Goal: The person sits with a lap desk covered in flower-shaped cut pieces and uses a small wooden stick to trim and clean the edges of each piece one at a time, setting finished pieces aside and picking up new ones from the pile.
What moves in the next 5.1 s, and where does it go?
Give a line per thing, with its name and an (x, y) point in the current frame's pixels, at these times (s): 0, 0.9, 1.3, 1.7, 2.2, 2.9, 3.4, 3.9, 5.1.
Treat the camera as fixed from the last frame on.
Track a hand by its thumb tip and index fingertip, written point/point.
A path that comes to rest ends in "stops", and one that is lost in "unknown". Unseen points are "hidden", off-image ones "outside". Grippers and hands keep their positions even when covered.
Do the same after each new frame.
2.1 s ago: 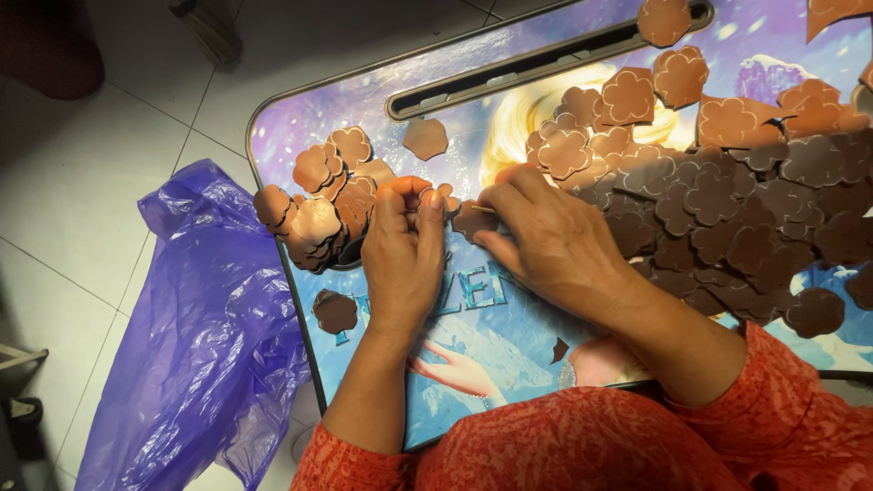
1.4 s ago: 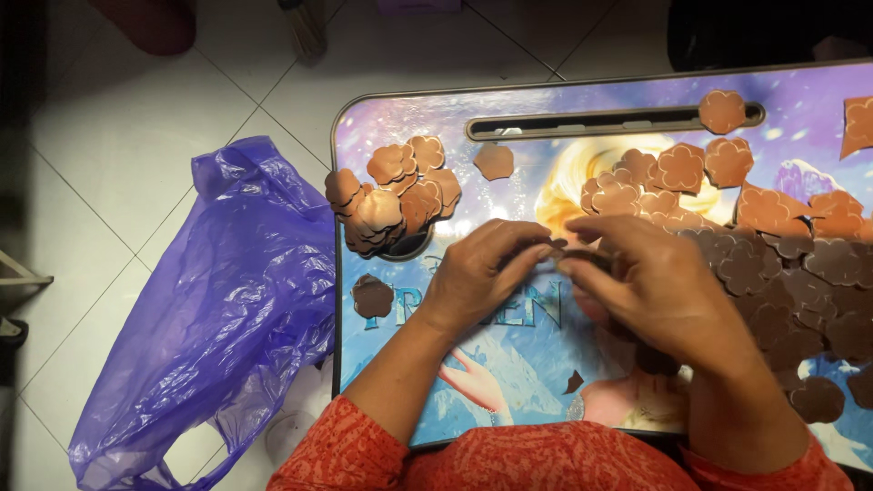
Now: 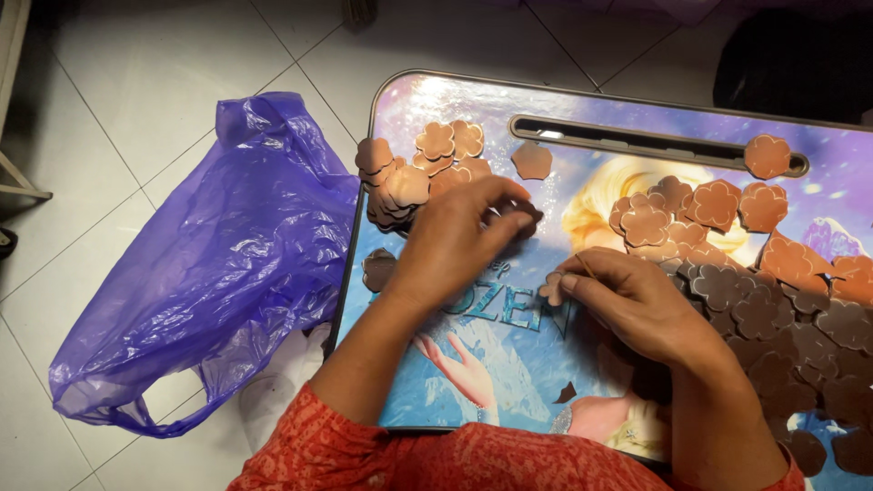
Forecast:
thin wooden stick: (584, 266) (605, 191) (586, 201) (597, 207) (593, 201) (623, 192) (608, 198) (612, 196) (601, 189)
pale pinkish flower template: (554, 288) (547, 197) (535, 208) (542, 209) (544, 206) (551, 201) (558, 201) stops
brown leather flower piece: (524, 217) (524, 207) (528, 208) (536, 209) (538, 206) (550, 204) (558, 204) (562, 203) (556, 198)
left hand: (524, 226)/(523, 204) (513, 231)/(513, 184) (518, 221)/(517, 192) (526, 225)/(519, 196) (526, 228)/(526, 192) (538, 208)/(526, 197) (544, 207)/(533, 196) (549, 204)/(536, 193) (544, 247)/(559, 192)
right hand: (569, 283)/(554, 290) (563, 198)/(567, 186) (551, 213)/(554, 201) (558, 213)/(564, 203) (556, 209)/(563, 203) (588, 205)/(591, 194) (583, 207)/(583, 188) (587, 205)/(588, 187) (577, 205)/(582, 176)

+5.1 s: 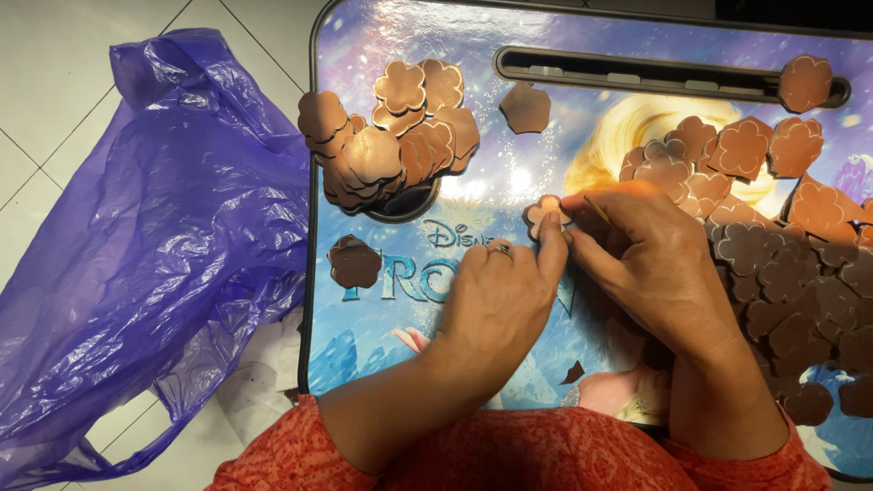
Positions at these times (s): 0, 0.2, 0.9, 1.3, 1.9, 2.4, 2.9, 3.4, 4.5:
thin wooden stick: (597, 211) (596, 209) (590, 230) (583, 235) (585, 217) (584, 216) (588, 219) (593, 217) (605, 215)
left hand: (530, 275)/(546, 210) (537, 244)/(539, 208) (529, 247)/(520, 204) (532, 242)/(519, 205) (533, 243)/(520, 202) (527, 252)/(523, 205) (527, 251)/(523, 205) (530, 251)/(524, 206) (549, 223)/(532, 204)
right hand: (568, 230)/(574, 195) (562, 239)/(573, 197) (582, 229)/(584, 214) (572, 243)/(571, 226) (557, 247)/(571, 205) (560, 244)/(571, 202) (569, 239)/(571, 198) (567, 243)/(576, 196) (590, 225)/(590, 194)

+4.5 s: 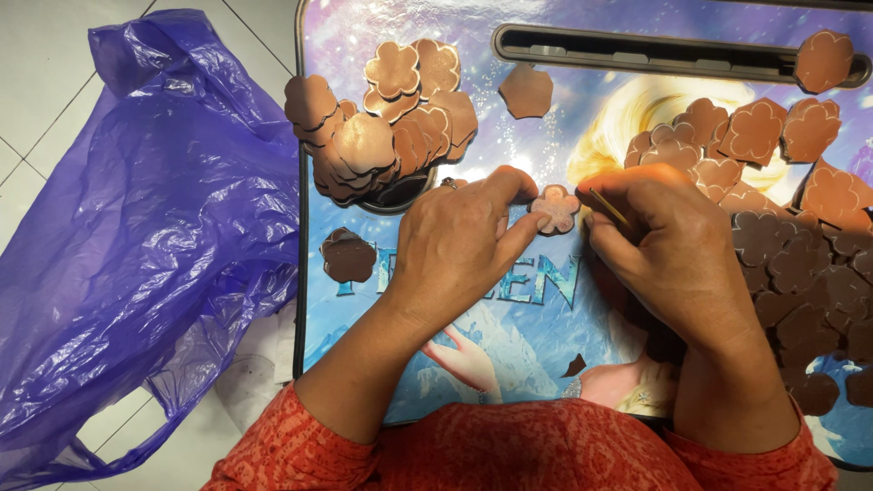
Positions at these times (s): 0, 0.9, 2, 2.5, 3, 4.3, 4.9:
thin wooden stick: (607, 206) (617, 200) (614, 195) (617, 213) (621, 235) (593, 221) (611, 210)
pale pinkish flower template: (555, 209) (564, 207) (570, 205) (572, 203) (560, 208) (547, 209) (549, 210)
brown leather flower piece: (554, 213) (563, 212) (569, 210) (571, 206) (556, 212) (543, 213) (545, 215)
left hand: (547, 216)/(529, 195) (551, 214)/(539, 199) (562, 210)/(546, 197) (572, 226)/(562, 225) (543, 278)/(545, 251) (526, 289)/(529, 269) (532, 282)/(548, 219)
right hand: (591, 217)/(591, 184) (592, 214)/(597, 186) (596, 214)/(603, 192) (649, 190)/(636, 184) (591, 221)/(591, 221) (556, 208)/(557, 211) (575, 197)/(581, 201)

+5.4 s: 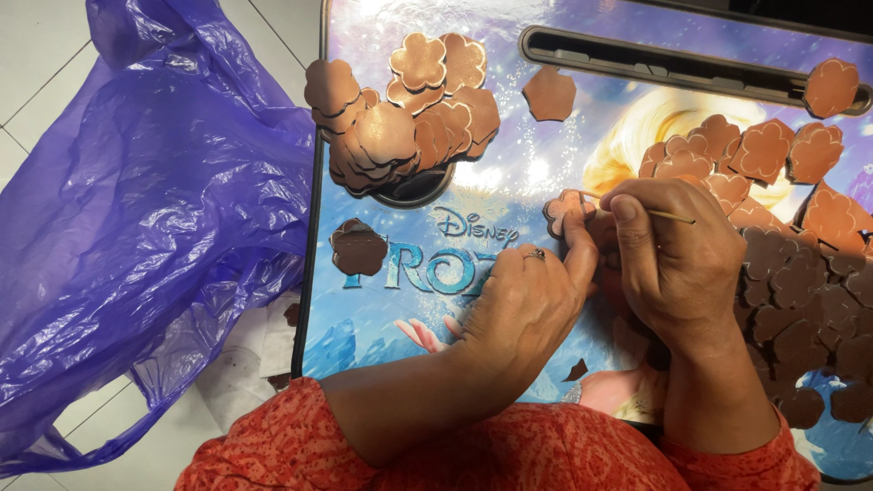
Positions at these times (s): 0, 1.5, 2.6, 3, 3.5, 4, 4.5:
thin wooden stick: (644, 210) (661, 218) (672, 221) (665, 222) (668, 225) (660, 234) (644, 245)
pale pinkish flower template: (569, 213) (577, 214) (585, 213) (585, 211) (586, 212) (595, 213) (593, 215)
brown leather flower piece: (565, 217) (574, 218) (582, 215) (582, 214) (583, 214) (597, 218) (592, 222)
left hand: (580, 280)/(568, 217) (589, 291)/(574, 220) (589, 279)/(595, 207) (585, 275)/(597, 205) (560, 267)/(597, 206) (588, 231)/(594, 218) (581, 231)/(594, 214)
right hand: (616, 194)/(620, 202) (629, 202)/(631, 212) (647, 206)/(649, 221) (643, 207)/(643, 222) (646, 211)/(644, 220) (630, 224)/(635, 233) (611, 230)/(617, 231)

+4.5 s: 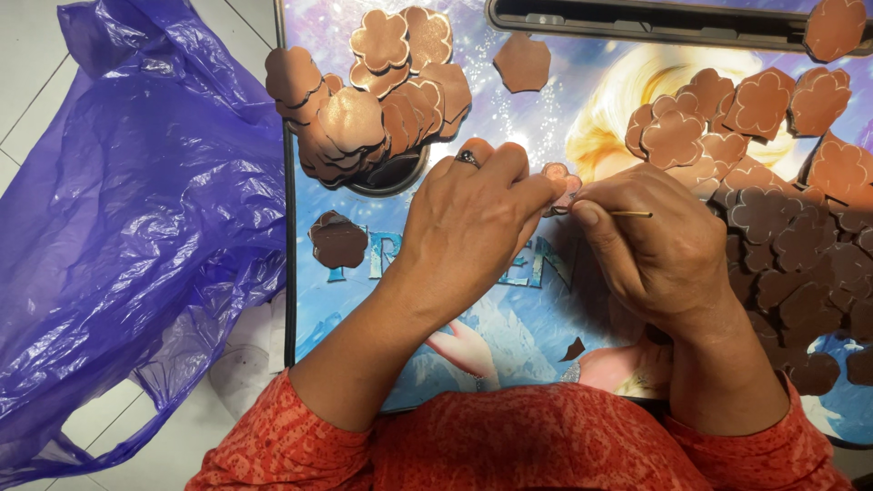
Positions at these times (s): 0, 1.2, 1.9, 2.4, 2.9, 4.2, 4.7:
thin wooden stick: (611, 213) (605, 224) (588, 209) (662, 173) (663, 170) (774, 164) hidden
pale pinkish flower template: (559, 185) (552, 188) (545, 186) (551, 186) (568, 182) (577, 178) (525, 93)
brown leather flower piece: (559, 192) (538, 196) (522, 193) (535, 188) (594, 166) (632, 161) (632, 161)
left hand: (549, 203)/(560, 184) (525, 257)/(527, 251) (523, 265)/(518, 264) (568, 261)/(548, 190) (589, 253)/(573, 183) (568, 177)/(549, 150) (498, 104)/(484, 90)
right hand: (577, 200)/(583, 200) (570, 208)/(571, 211) (551, 192)/(556, 198) (641, 155)/(622, 169) (634, 158)/(629, 159) (763, 144)/(721, 155) (599, 175)/(616, 138)

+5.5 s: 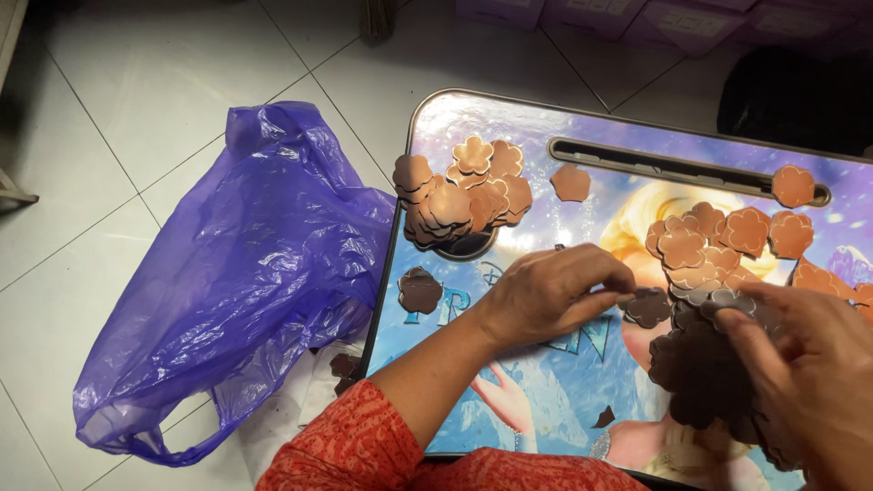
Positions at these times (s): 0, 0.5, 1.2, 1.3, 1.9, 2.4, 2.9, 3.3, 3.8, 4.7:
thin wooden stick: hidden hidden (653, 341) (659, 342) (698, 303) (830, 337) (622, 282) (608, 293) (607, 295) (616, 289)
pale pinkish flower template: (641, 293) (597, 342) (604, 348) (606, 353) (628, 304) (826, 337) (568, 291) stops
brown leather flower piece: (715, 300) (740, 314) stops
brown leather flower piece: hidden hidden (538, 172) (581, 234) (594, 288) (571, 280) (556, 300) (553, 300) (554, 298) (563, 295)
left hand: (621, 303)/(622, 284) (568, 224)/(565, 199) (527, 171)/(524, 166) (572, 206)/(571, 203) (583, 301)/(577, 270) (568, 299)/(560, 267) (542, 313)/(538, 286) (537, 316)/(539, 284) (539, 315)/(540, 284) (559, 293)/(542, 277)
right hand: (713, 319)/(735, 288) (611, 339)/(602, 329) (619, 349)/(607, 337) (622, 350)/(610, 340) (654, 311)/(647, 294) (824, 335)/(811, 321) (587, 290)/(586, 280) (578, 299)/(582, 287) (577, 296)/(584, 285) (585, 300)/(588, 283)

